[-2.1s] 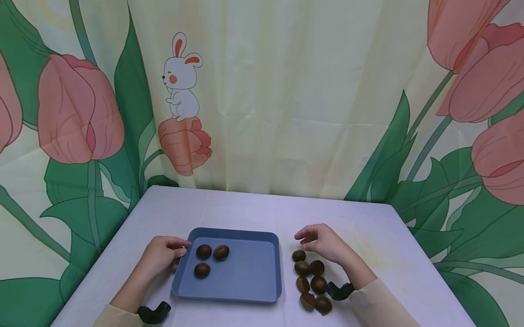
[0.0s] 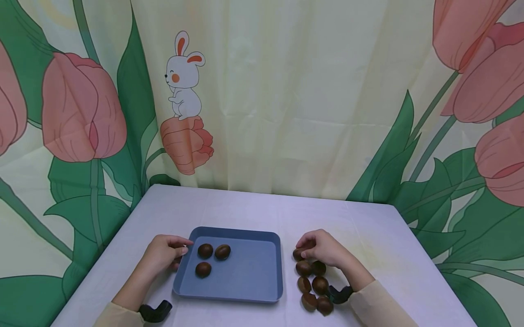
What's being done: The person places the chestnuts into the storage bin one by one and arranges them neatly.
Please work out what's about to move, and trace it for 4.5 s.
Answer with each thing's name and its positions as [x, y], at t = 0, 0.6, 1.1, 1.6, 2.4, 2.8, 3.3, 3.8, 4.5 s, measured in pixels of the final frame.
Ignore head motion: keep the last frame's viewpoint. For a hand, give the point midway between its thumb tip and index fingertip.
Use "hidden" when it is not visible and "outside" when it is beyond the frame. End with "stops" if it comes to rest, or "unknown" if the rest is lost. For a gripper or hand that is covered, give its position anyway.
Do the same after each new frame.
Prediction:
brown chestnut: [299, 254] [298, 250] [292, 244] [278, 241] [252, 245] [241, 248] [232, 260] [226, 268] [225, 283]
right hand: [303, 254] [301, 250] [296, 244] [280, 241] [255, 243] [243, 248] [233, 261] [228, 268] [225, 272]

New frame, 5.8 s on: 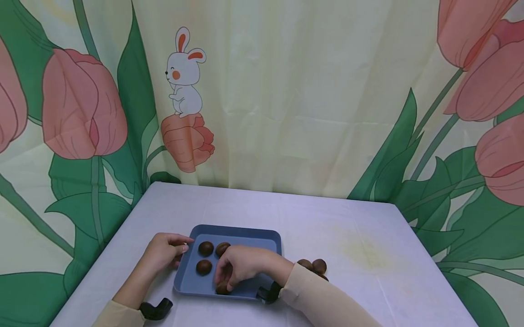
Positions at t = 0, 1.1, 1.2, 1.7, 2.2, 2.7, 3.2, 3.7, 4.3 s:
brown chestnut: [223, 288] [221, 270] stops
right hand: [225, 288] [223, 270] [224, 269] [225, 263] [238, 248] [258, 243] [284, 242] [305, 248] [321, 257]

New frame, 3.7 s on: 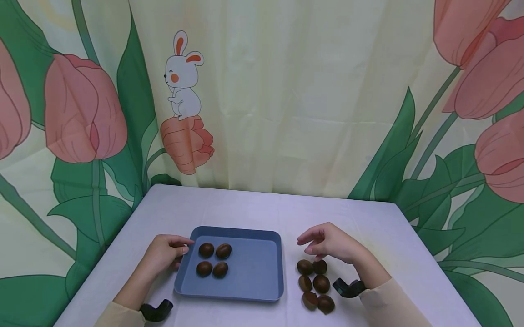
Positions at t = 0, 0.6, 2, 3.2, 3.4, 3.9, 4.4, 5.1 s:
brown chestnut: [319, 266] [319, 266] [312, 255] [268, 243] [259, 242] [246, 243] [242, 250] [240, 253]
right hand: [305, 248] [321, 257] [314, 256] [269, 241] [261, 241] [248, 243] [243, 250] [241, 252]

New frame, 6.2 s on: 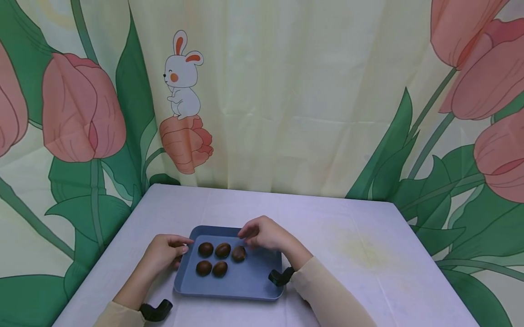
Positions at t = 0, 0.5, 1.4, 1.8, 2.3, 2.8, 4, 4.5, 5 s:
brown chestnut: [304, 265] [304, 265] [304, 265] [304, 265] [304, 265] [304, 265] [304, 264] [300, 259] [291, 254]
right hand: [246, 242] [254, 240] [280, 238] [290, 241] [302, 247] [306, 258] [306, 263] [302, 258] [293, 253]

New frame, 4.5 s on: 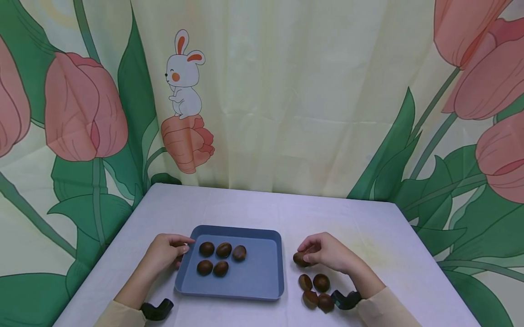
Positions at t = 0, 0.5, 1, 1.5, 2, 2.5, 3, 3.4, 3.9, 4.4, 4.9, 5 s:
brown chestnut: [301, 259] [292, 254] [277, 253] [260, 257] [248, 259] [242, 265] stops
right hand: [303, 258] [294, 253] [279, 251] [261, 256] [249, 260] [245, 265] [242, 269] [240, 268] [244, 265] [247, 260] [257, 254] [258, 254]

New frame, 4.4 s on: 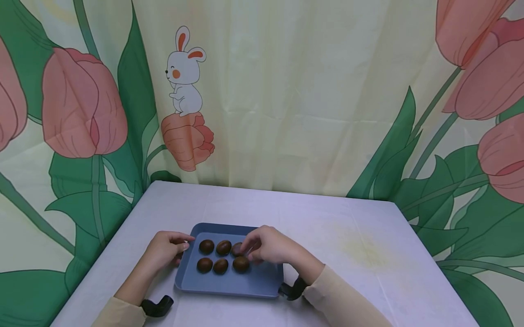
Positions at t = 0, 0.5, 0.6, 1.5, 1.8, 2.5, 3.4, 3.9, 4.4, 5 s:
brown chestnut: [321, 280] [321, 280] [321, 280] [321, 280] [321, 280] [321, 280] [321, 279] [319, 278] [319, 275] [312, 268]
right hand: [247, 258] [257, 252] [258, 252] [288, 252] [299, 256] [321, 262] [322, 278] [322, 279] [320, 276] [314, 268]

